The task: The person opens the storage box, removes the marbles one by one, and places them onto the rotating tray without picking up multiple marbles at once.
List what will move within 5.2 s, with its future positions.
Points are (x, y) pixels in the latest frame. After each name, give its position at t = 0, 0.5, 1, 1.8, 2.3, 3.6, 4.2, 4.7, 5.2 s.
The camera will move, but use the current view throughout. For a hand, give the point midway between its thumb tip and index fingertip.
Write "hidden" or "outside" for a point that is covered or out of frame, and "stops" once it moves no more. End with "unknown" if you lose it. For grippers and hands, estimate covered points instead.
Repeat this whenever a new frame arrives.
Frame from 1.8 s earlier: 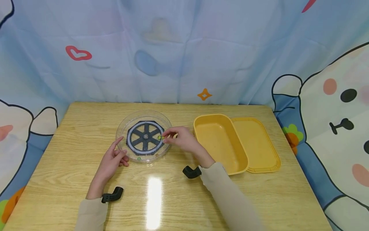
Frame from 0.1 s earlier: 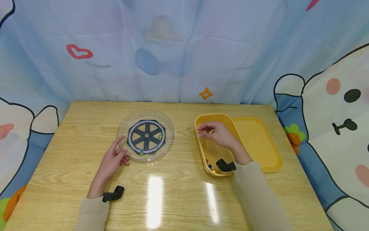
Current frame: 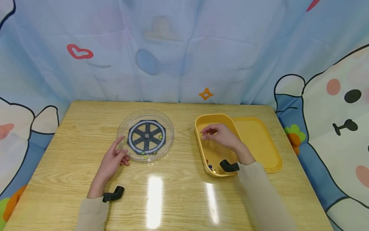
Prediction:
red glass marble: (207, 161) (207, 161) (207, 160) (206, 153) (205, 145) (170, 134) (160, 142) (157, 155) (157, 155)
right hand: (211, 135) (216, 155) (216, 159) (215, 152) (214, 144) (180, 134) (171, 140) (182, 134) (209, 131)

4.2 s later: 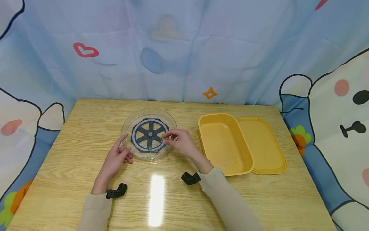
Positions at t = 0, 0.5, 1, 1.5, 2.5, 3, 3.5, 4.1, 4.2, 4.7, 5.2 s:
red glass marble: (163, 141) (160, 153) stops
dark green glass marble: (214, 169) (214, 169) (214, 169) (214, 169) (212, 162) (210, 158) (211, 142) (190, 140) (185, 140) (165, 139) (160, 144)
right hand: (174, 139) (185, 133) (212, 130) (218, 147) (221, 161) (219, 156) (220, 142) (201, 140) (196, 139) (175, 138) (172, 140)

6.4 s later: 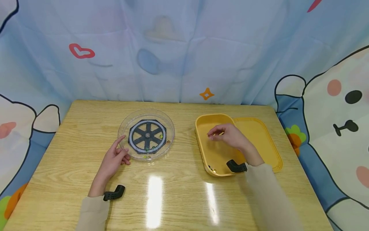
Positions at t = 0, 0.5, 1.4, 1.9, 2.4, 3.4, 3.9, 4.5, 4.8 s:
blue glass marble: (210, 167) (210, 167) (210, 167) (210, 167) (210, 163) (209, 152) (207, 138) (183, 138) (170, 139)
right hand: (218, 136) (219, 159) (219, 165) (217, 161) (218, 161) (218, 150) (217, 139) (192, 139) (180, 138)

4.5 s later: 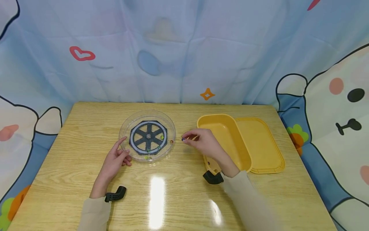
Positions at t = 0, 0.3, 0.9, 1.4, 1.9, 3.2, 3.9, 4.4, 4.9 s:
blue glass marble: (183, 139) (169, 140) (150, 155) stops
blue glass marble: (210, 165) (210, 165) (210, 165) (210, 165) (210, 165) (209, 160) (210, 150) (209, 141) (191, 133)
right hand: (193, 139) (180, 139) (175, 139) (202, 131) (220, 141) (218, 158) (219, 149) (218, 140) (199, 133)

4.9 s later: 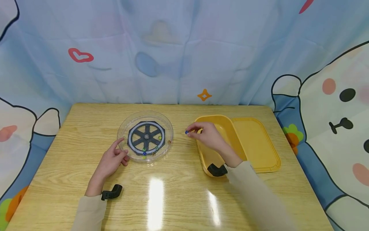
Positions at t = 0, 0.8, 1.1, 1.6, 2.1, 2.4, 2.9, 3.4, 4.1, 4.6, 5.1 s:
blue glass marble: (187, 132) (157, 136) (154, 141) (140, 134) stops
pale yellow glass marble: (213, 171) (213, 171) (213, 171) (213, 171) (213, 171) (213, 171) (213, 171) (213, 171) (207, 161) (204, 151) (203, 150)
right hand: (196, 133) (168, 137) (165, 140) (172, 135) (203, 129) (215, 136) (219, 163) (221, 164) (217, 155) (213, 151) (213, 150)

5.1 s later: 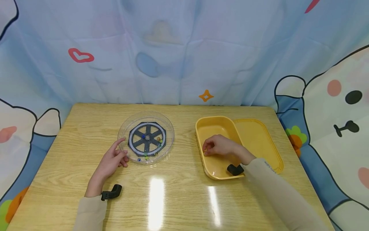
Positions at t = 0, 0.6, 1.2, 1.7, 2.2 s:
pale yellow glass marble: (204, 151) (208, 139) (192, 133) (168, 131) (161, 135)
right hand: (214, 151) (218, 138) (201, 133) (179, 133) (173, 136)

